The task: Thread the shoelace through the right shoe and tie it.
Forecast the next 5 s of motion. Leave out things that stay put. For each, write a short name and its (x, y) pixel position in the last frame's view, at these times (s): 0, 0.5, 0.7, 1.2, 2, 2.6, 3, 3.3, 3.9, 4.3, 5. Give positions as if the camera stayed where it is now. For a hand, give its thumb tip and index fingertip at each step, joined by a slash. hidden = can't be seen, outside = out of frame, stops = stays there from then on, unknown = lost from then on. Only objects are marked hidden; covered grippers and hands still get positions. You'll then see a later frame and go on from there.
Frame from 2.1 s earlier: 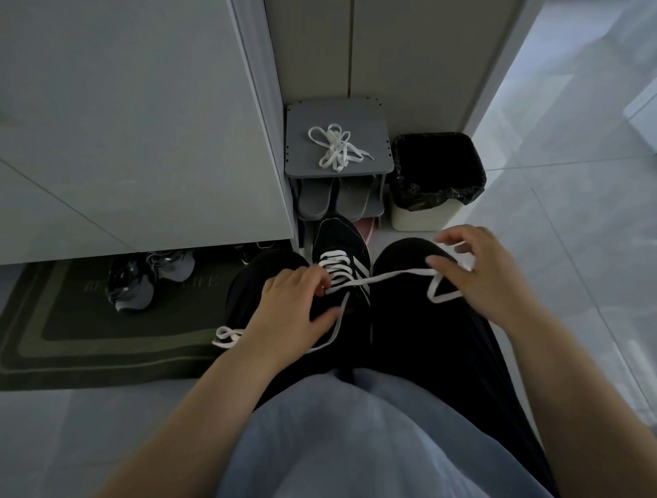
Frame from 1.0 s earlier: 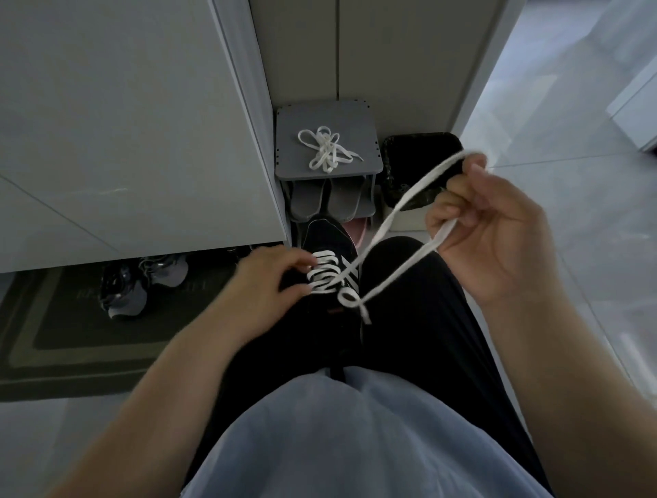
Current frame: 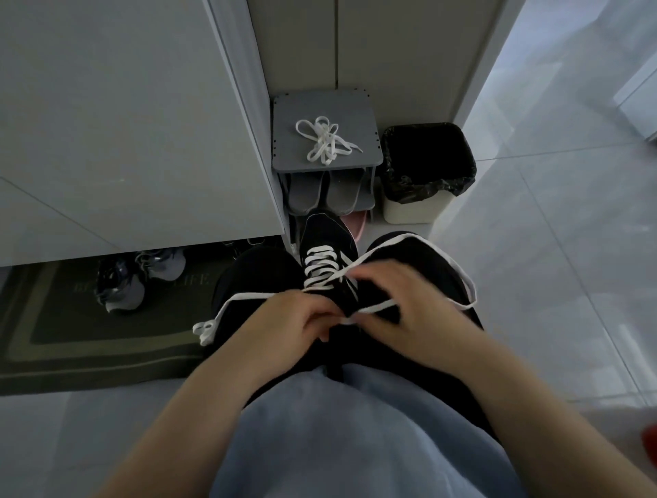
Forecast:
left hand: (336, 313)/(350, 320) (351, 316)/(347, 310) (349, 309)/(343, 304) (338, 297)/(342, 287) (336, 293)/(344, 290) (334, 328)/(334, 339) (268, 271)/(262, 295) (329, 300)/(326, 289) (303, 271)/(316, 286) (315, 303)/(304, 302) (307, 292)/(301, 306)
right hand: (352, 314)/(344, 273) (336, 338)/(325, 303) (346, 319)/(339, 315) (359, 281)/(355, 276) (344, 283)/(343, 279) (352, 275)/(341, 270) (359, 255)/(361, 259) (387, 268)/(388, 284) (410, 229)/(405, 231) (379, 245)/(377, 261) (345, 273)/(339, 261)

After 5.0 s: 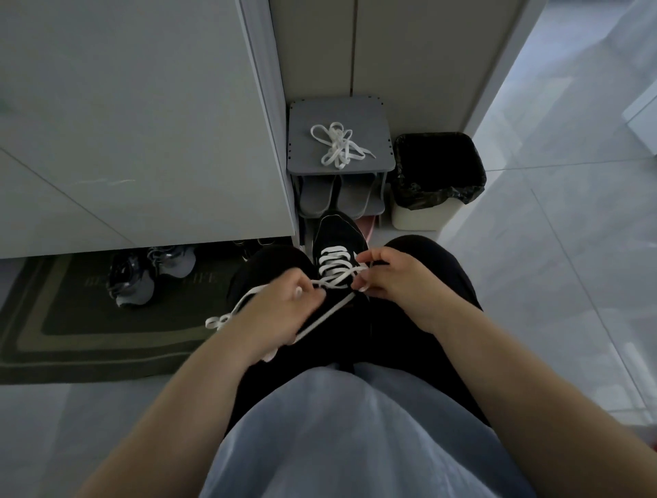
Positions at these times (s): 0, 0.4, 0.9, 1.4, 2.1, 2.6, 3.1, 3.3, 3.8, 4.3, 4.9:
black sneaker with white stripes: (341, 273) (341, 273) (341, 270) (353, 246) (353, 246) (353, 246) (339, 261) (341, 261) (340, 264) (342, 263) (342, 274)
white shoelace: (335, 276) (335, 276) (329, 285) (297, 293) (330, 273) (301, 320) (326, 279) (325, 280) (325, 280) (329, 278) (335, 282)
left hand: (323, 288)/(317, 301) (323, 302)/(310, 324) (309, 283)/(303, 266) (318, 227)/(341, 226) (215, 236)/(238, 230) (361, 248)/(364, 254) (317, 273)/(322, 274) (310, 278)/(313, 281) (314, 287)/(317, 289) (321, 282)/(325, 274) (305, 251)/(306, 260)
right hand: (359, 272)/(353, 261) (359, 270)/(347, 262) (340, 318)/(335, 318) (282, 282)/(278, 250) (397, 262)/(386, 273) (333, 266)/(328, 282) (327, 273)/(325, 296) (325, 292)/(326, 302) (325, 299)/(322, 301) (334, 298)/(332, 300) (367, 271)/(374, 275)

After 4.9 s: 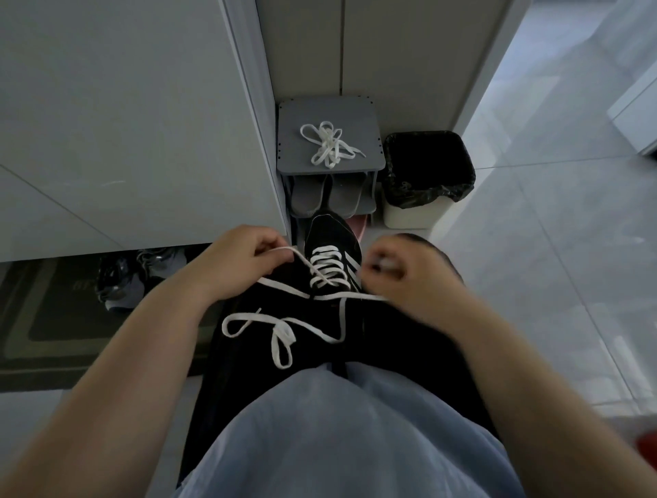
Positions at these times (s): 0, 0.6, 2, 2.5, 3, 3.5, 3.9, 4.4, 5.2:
white shoelace: (324, 282) (325, 281) (333, 278) (334, 273) stops
left hand: (294, 252)/(295, 260) (286, 274)/(289, 266) (331, 289)/(336, 280) (353, 292)/(344, 288) (348, 292)/(343, 288) (348, 290)/(343, 290) (347, 291)/(343, 289) (346, 293)/(340, 290) (338, 295)/(337, 281)
right hand: (356, 271)/(363, 275) (412, 270)/(415, 277) (398, 276)/(376, 256) (370, 285)/(359, 286) (354, 286)/(350, 281) (355, 287)/(350, 282) (354, 281)/(350, 278) (357, 282)/(353, 277) (356, 286)/(350, 281)

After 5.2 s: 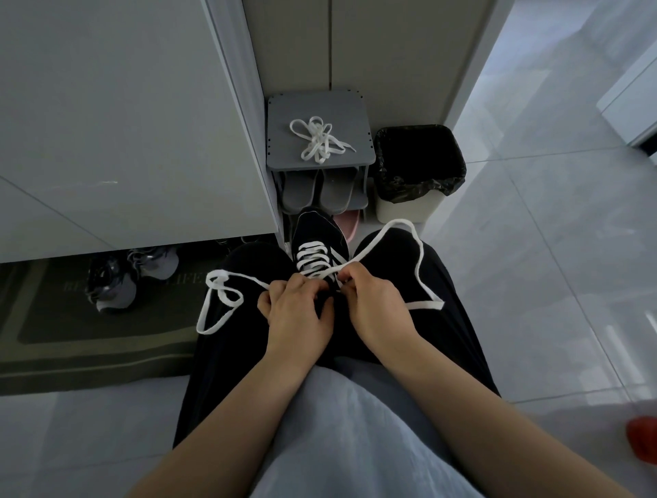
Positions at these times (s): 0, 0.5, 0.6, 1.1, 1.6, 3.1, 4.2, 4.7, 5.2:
black sneaker with white stripes: (320, 261) (313, 265) stops
white shoelace: (320, 267) (316, 274) (314, 276) (322, 276) (322, 273) (286, 285) (299, 264) (306, 277) (308, 277)
left hand: (327, 290)/(326, 276) (290, 283)/(295, 287) (277, 270)/(287, 276) (294, 303)/(282, 314) (318, 293)/(312, 283) (275, 218)/(293, 202) (303, 299)/(314, 279) (297, 289)/(297, 291) (299, 293)/(299, 295)
right hand: (345, 280)/(339, 275) (339, 265)/(330, 253) (338, 260)/(336, 262) (380, 235)/(377, 234) (378, 267)/(376, 247) (252, 275)/(245, 266) (296, 285)/(291, 288) (290, 303)/(296, 305) (306, 299)/(299, 302)

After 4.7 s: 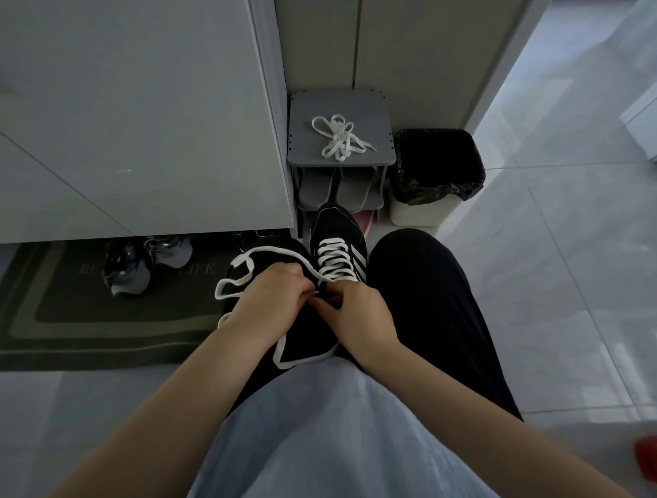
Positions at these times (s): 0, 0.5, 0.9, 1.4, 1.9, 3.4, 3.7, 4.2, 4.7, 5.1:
black sneaker with white stripes: (339, 259) (340, 258) (341, 259) (340, 260) (340, 260) (340, 268) (340, 272) (340, 272) (339, 256) (339, 272)
white shoelace: (326, 272) (327, 272) (329, 271) (328, 273) (329, 273) (345, 275) (341, 279) (338, 284) (344, 284) (337, 285)
left hand: (316, 283)/(316, 285) (318, 287)/(318, 289) (314, 286)/(314, 291) (317, 279)/(326, 273) (314, 282)/(322, 279) (308, 279)/(314, 262) (288, 298)/(292, 282) (249, 339)/(258, 319) (353, 266)/(359, 255) (327, 323)/(333, 319)
right hand: (310, 296)/(315, 299) (325, 294)/(318, 296) (327, 290)/(320, 299) (326, 299)/(317, 295) (328, 298)/(321, 295) (460, 216)/(465, 230) (416, 251)/(407, 249) (439, 298)/(426, 291) (336, 307)/(342, 278) (345, 328)/(350, 275)

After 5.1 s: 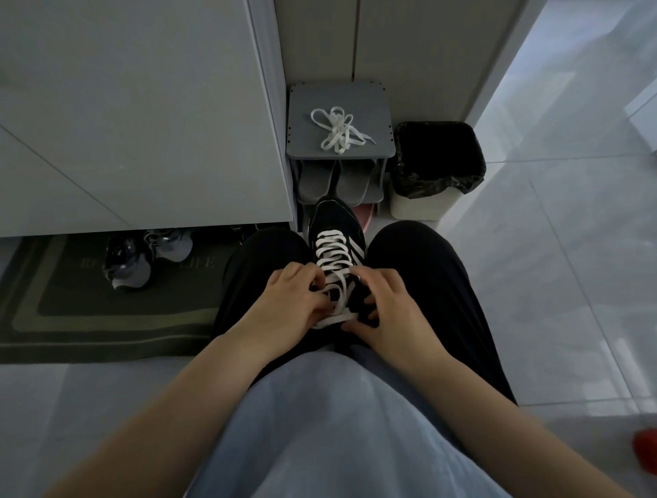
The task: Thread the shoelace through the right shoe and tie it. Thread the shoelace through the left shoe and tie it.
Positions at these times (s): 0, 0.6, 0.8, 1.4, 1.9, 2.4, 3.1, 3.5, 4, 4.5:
black sneaker with white stripes: (337, 263) (336, 261) (338, 257) (339, 256) (337, 261) (371, 283) (374, 265) (371, 257) stops
white shoelace: (335, 275) (330, 276) (334, 267) (335, 262) (337, 266) (368, 251) (374, 265) (372, 255) stops
white shoelace: (340, 130) (340, 130) (340, 130) (340, 130) (340, 130) (340, 130) (340, 130) (340, 130) (335, 130) (381, 197)
left hand: (325, 314)/(331, 309) (313, 321)/(326, 296) (333, 311)/(345, 286) (345, 306)/(353, 305) (352, 303)/(350, 301) (332, 234)/(328, 220) (330, 284)/(325, 279) (336, 257)/(331, 253) (326, 245)/(323, 242) (333, 272)/(324, 268)
right hand: (343, 318)/(348, 266) (331, 313)/(323, 313) (333, 299)/(328, 304) (347, 303)/(344, 284) (353, 276)/(354, 258) (390, 255)/(395, 253) (388, 273)/(385, 278) (374, 175)/(377, 173) (337, 143)/(333, 136) (385, 206)/(381, 197)

